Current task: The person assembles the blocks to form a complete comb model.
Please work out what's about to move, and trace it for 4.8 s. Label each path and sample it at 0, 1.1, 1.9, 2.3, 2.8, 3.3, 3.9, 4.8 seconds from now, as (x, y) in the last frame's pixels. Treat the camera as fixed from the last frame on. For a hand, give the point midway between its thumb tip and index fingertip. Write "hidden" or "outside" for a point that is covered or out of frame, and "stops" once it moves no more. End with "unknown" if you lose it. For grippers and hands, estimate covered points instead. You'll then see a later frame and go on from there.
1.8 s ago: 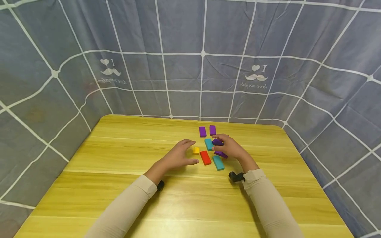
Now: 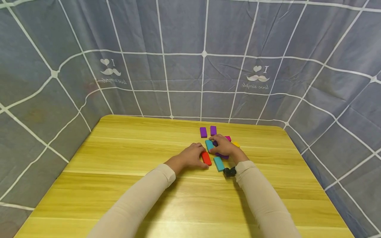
red rectangular block: (207, 158) (205, 155) (185, 141) stops
teal rectangular block: (210, 145) (209, 145) (209, 146) (210, 145) (209, 146) (210, 144) (198, 145) (184, 153)
left hand: (205, 161) (203, 156) (182, 141) (181, 140) stops
right hand: (207, 145) (207, 144) (207, 145) (207, 145) (207, 145) (207, 143) (196, 145) (181, 153)

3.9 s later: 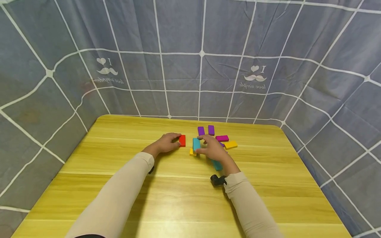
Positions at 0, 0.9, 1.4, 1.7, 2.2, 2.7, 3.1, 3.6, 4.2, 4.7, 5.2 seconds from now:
teal rectangular block: (196, 145) (182, 153) stops
right hand: (194, 144) (180, 153) (180, 153) (180, 152) (180, 151) (180, 150) (181, 149) (181, 149) (184, 148) (204, 153) (213, 161)

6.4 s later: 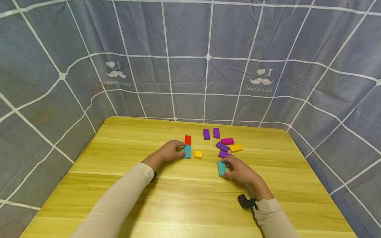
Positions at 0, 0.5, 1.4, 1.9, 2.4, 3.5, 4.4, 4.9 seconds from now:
teal rectangular block: (221, 169) (215, 166) (192, 166) (187, 166) (187, 166) (187, 164) stops
left hand: (184, 150) (184, 150) (184, 150) (184, 150) (184, 150) (184, 149) (183, 153) (185, 158)
right hand: (220, 169) (213, 165) (190, 166) (185, 166) (186, 166) (186, 163) stops

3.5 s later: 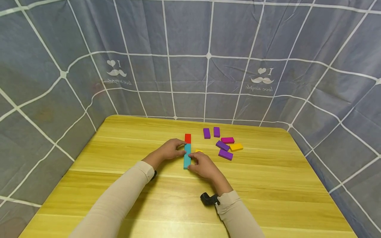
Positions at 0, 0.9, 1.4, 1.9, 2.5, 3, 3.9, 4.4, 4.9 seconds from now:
small yellow square block: (199, 151) (199, 151) (199, 151) (199, 151) (199, 152) (198, 153) (197, 156) (197, 158) (195, 163)
left hand: (184, 148) (183, 151) (185, 157) stops
right hand: (186, 161) (186, 160) (186, 160) (193, 156) (197, 152) (196, 152) (194, 155) (195, 159) (194, 164)

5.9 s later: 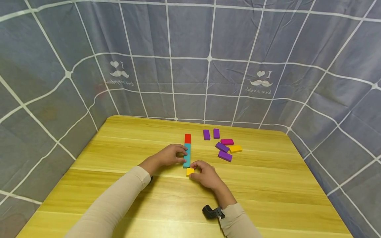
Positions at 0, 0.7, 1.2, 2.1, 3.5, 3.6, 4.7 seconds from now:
purple rectangular block: (225, 156) (225, 156) (225, 156) (225, 156) (222, 159) (220, 159) (216, 159)
right hand: (188, 172) (187, 172) (186, 171) (194, 164) (223, 161) (221, 162) (216, 159)

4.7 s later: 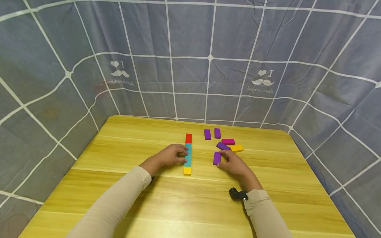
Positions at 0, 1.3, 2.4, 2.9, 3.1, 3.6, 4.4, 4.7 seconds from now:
purple rectangular block: (217, 158) (207, 171) (190, 182) (188, 184) (188, 184) (186, 182) (186, 182) (186, 179)
right hand: (217, 158) (206, 172) (190, 182) (188, 185) (188, 184) (186, 183) stops

